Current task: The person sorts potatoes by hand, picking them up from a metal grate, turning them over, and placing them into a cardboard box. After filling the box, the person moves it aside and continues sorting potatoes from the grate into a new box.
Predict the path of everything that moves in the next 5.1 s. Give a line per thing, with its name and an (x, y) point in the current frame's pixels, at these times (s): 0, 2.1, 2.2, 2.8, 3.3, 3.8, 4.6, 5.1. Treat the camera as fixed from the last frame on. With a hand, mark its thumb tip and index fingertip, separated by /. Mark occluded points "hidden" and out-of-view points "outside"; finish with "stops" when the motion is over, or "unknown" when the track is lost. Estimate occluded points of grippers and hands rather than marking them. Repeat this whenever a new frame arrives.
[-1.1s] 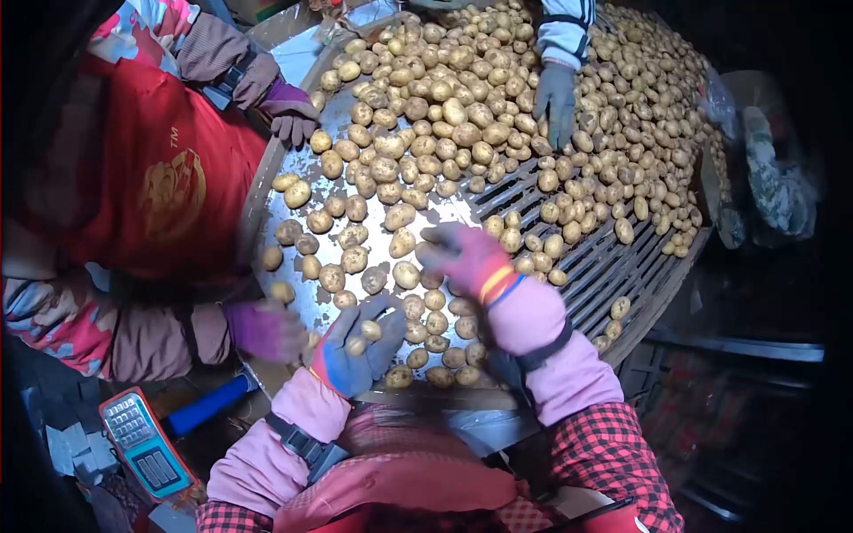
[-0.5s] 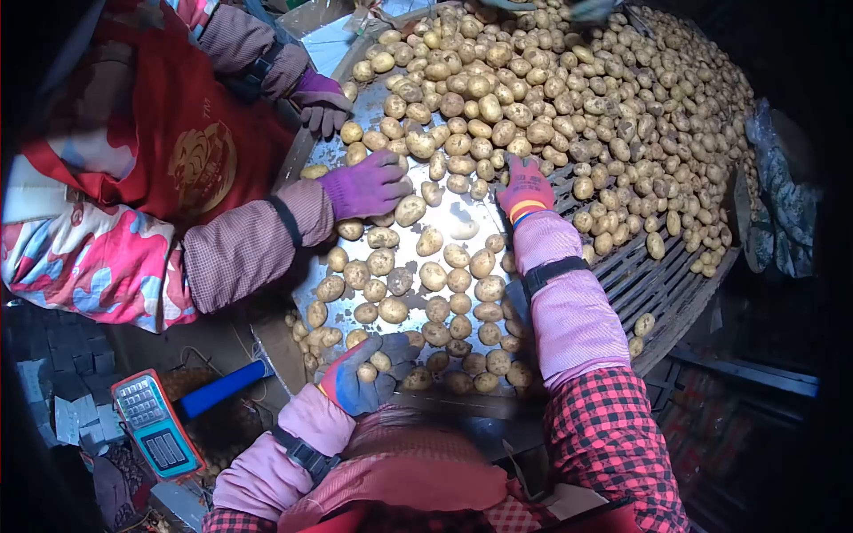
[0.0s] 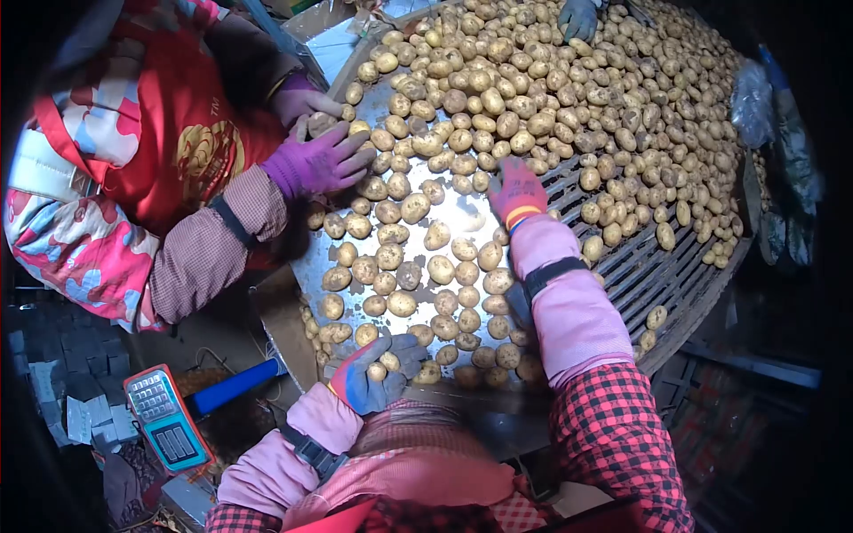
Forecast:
handful of small potatoes: (382, 366) (400, 399) (406, 407) (453, 442) (480, 456) (523, 512) hidden hidden
small yellow potato: hidden (503, 414) (511, 437) outside hidden hidden hidden hidden
left hand: (383, 339)/(415, 340) (389, 366)/(434, 375) (394, 376)/(439, 381) (468, 419)/(492, 430) (490, 443)/(513, 441) (492, 508)/(530, 496) (398, 423)/(412, 409) (381, 412)/(392, 395)
right hand: (493, 187)/(506, 163) (542, 414)/(506, 387) (554, 441)/(520, 411) outside (526, 486)/(521, 468) (551, 516)/(543, 500) (552, 467)/(579, 459) (442, 332)/(455, 297)

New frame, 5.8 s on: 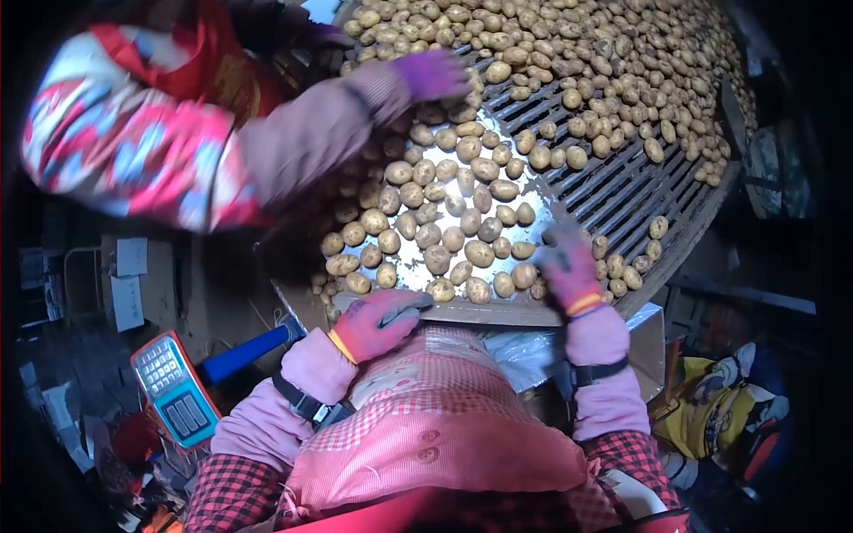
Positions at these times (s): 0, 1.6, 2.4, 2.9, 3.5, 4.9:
left hand: (413, 323)/(425, 300) (306, 375)/(301, 364) (389, 200)/(387, 198) (374, 260)/(385, 248) (334, 386)/(332, 360) (445, 399)/(452, 376)
right hand: (547, 256)/(551, 230) (514, 251)/(535, 214) (544, 269)/(555, 257) (542, 268)/(553, 258) (500, 286)/(522, 260) (548, 422)/(566, 399)

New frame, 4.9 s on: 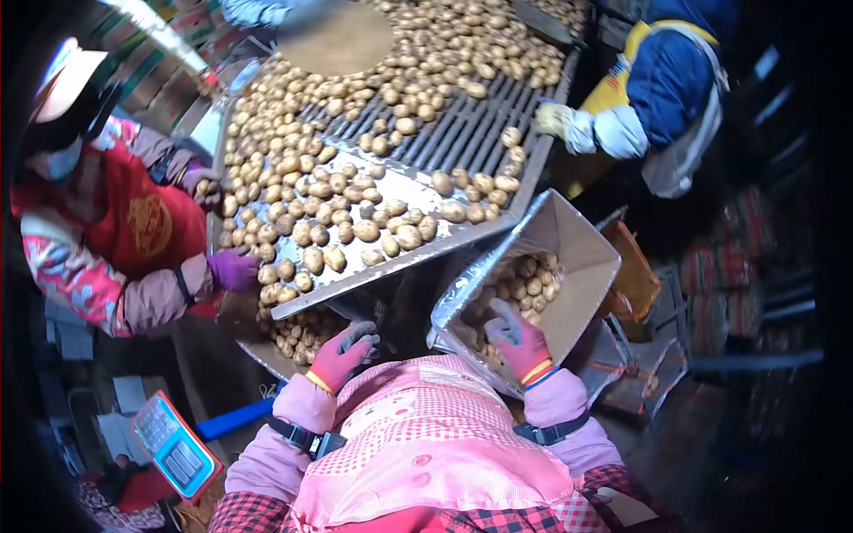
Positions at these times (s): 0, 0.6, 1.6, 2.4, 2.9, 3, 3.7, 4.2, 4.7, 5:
left hand: (368, 342)/(373, 326) (291, 361)/(299, 348) (302, 284)/(315, 289) (300, 289)/(313, 290) (296, 307)/(307, 299) (295, 307)/(307, 299) (302, 270)/(324, 271) (290, 267)/(311, 268) (286, 266)/(309, 270) (284, 286)/(309, 286)
right hand: (495, 333)/(500, 303) (408, 321)/(415, 298) (499, 137)/(517, 116) (420, 161)/(419, 141) (403, 223)/(405, 202) (403, 221)/(407, 201) (460, 197)/(466, 155) (453, 215)/(452, 172) (382, 142)/(373, 115) (399, 147)/(385, 123)

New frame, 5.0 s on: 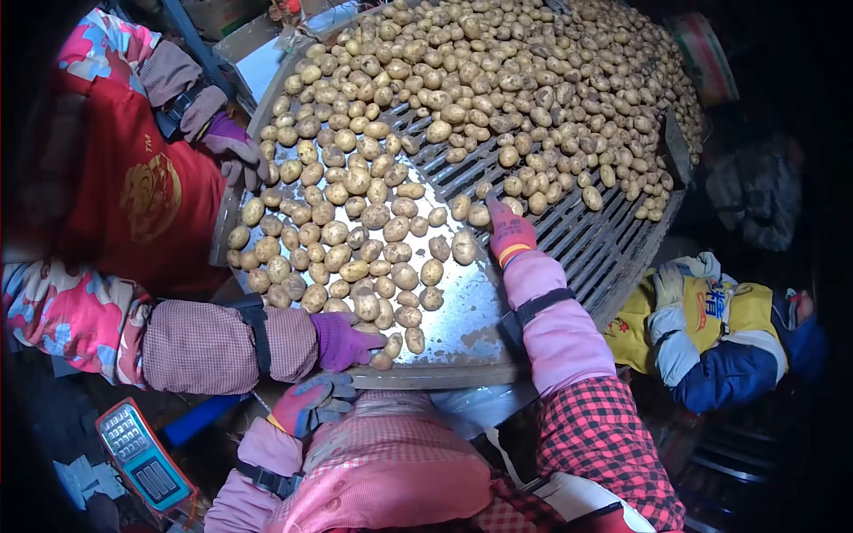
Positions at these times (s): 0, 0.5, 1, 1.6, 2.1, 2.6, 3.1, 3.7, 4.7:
handful of small potatoes: hidden (333, 395) (317, 413) (336, 397) (324, 402) (301, 407) (423, 448) (536, 464) hidden
left hand: (322, 385)/(346, 382) (340, 374)/(362, 375) (310, 390)/(336, 388) (327, 378)/(355, 375) (306, 374)/(342, 374) (280, 381)/(313, 376) (450, 433)/(461, 396) (389, 396)/(402, 380) (357, 441)/(369, 419)
right hand: (493, 234)/(491, 195) (447, 212)/(454, 189) (445, 142)/(465, 128) (478, 295)/(475, 279) (411, 319)/(395, 304) (425, 325)/(428, 307) (483, 385)/(442, 363) (559, 466)/(554, 446) (555, 486)/(569, 466)

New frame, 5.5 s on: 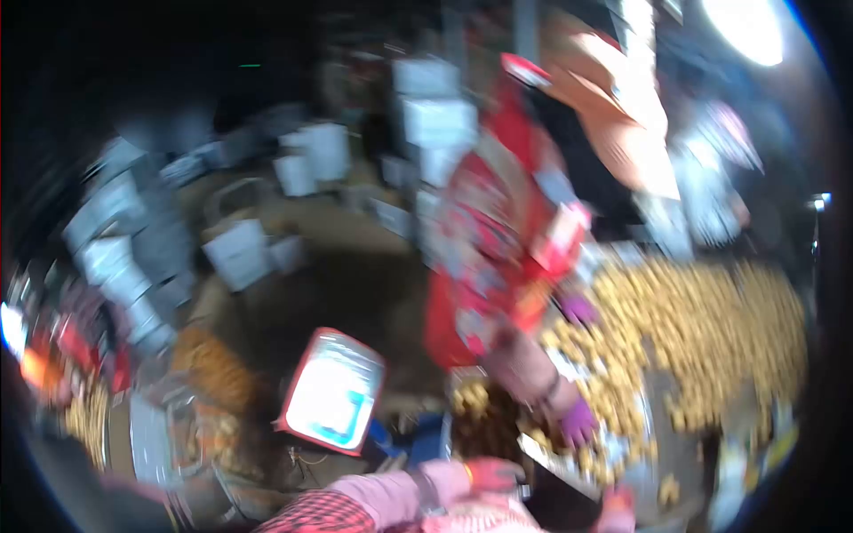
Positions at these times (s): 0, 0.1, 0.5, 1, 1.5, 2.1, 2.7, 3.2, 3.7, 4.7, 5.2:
large potato: hidden hidden hidden hidden hidden hidden hidden hidden hidden (662, 431) (657, 486)
small round potato: hidden hidden hidden hidden hidden hidden hidden hidden hidden (588, 441) (581, 471)
left hand: (511, 483)/(520, 474) (511, 485)/(521, 478) (541, 480)/(546, 476) (569, 460)/(570, 465) (569, 456)/(568, 464) (567, 456)/(564, 459) (561, 457)/(562, 463) (569, 455)/(565, 466) (593, 454)/(590, 461) (596, 429)/(600, 439) (587, 460)/(592, 463)
right hand: (599, 503)/(614, 484) (603, 497)/(618, 488) (609, 498)/(628, 492) (609, 497)/(621, 488) (615, 495)/(623, 487) (713, 430)/(720, 432) (675, 468)/(686, 459) (646, 474)/(673, 458) (653, 472)/(664, 462) (680, 435)/(664, 423) (674, 481)/(665, 467)

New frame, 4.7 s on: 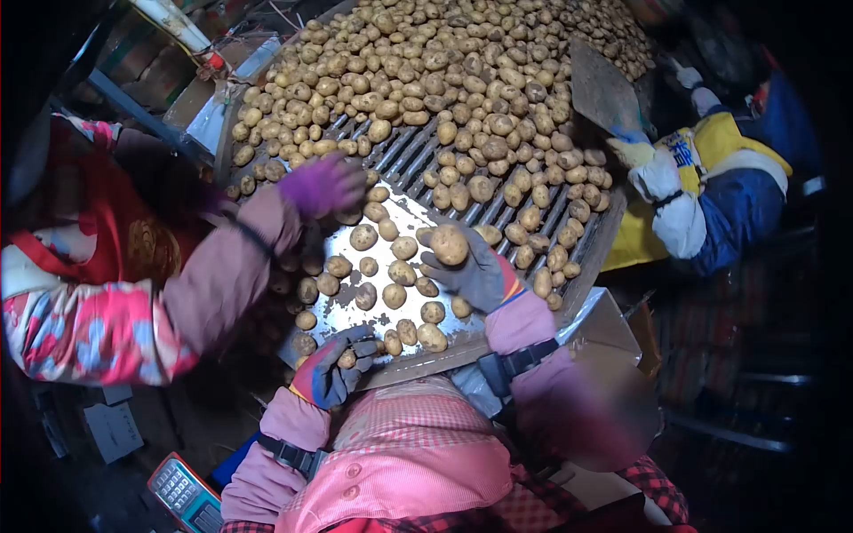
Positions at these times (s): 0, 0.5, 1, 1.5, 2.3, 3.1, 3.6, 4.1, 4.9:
large potato: (449, 245) (515, 331) (551, 377) hidden hidden hidden hidden hidden hidden
small round potato: (346, 358) (384, 385) (393, 389) (373, 380) (354, 367) (393, 382) (446, 409) hidden hidden
small yellow potato: hidden hidden hidden hidden (563, 284) (560, 394) (674, 463) hidden hidden
left hand: (339, 338)/(364, 332) (374, 373)/(391, 356) (384, 377)/(401, 361) (366, 371)/(383, 354) (330, 351)/(360, 344) (386, 363)/(410, 370) (450, 392)/(462, 392) (417, 422)/(424, 396) (364, 406)/(383, 399)
right hand: (488, 234)/(445, 224) (539, 305)/(503, 299) (579, 355)/(556, 354) (578, 340)/(593, 338) (557, 283)/(553, 269) (581, 387)/(569, 375) (618, 419)/(613, 410) (595, 367)/(584, 366) (571, 417)/(585, 412)

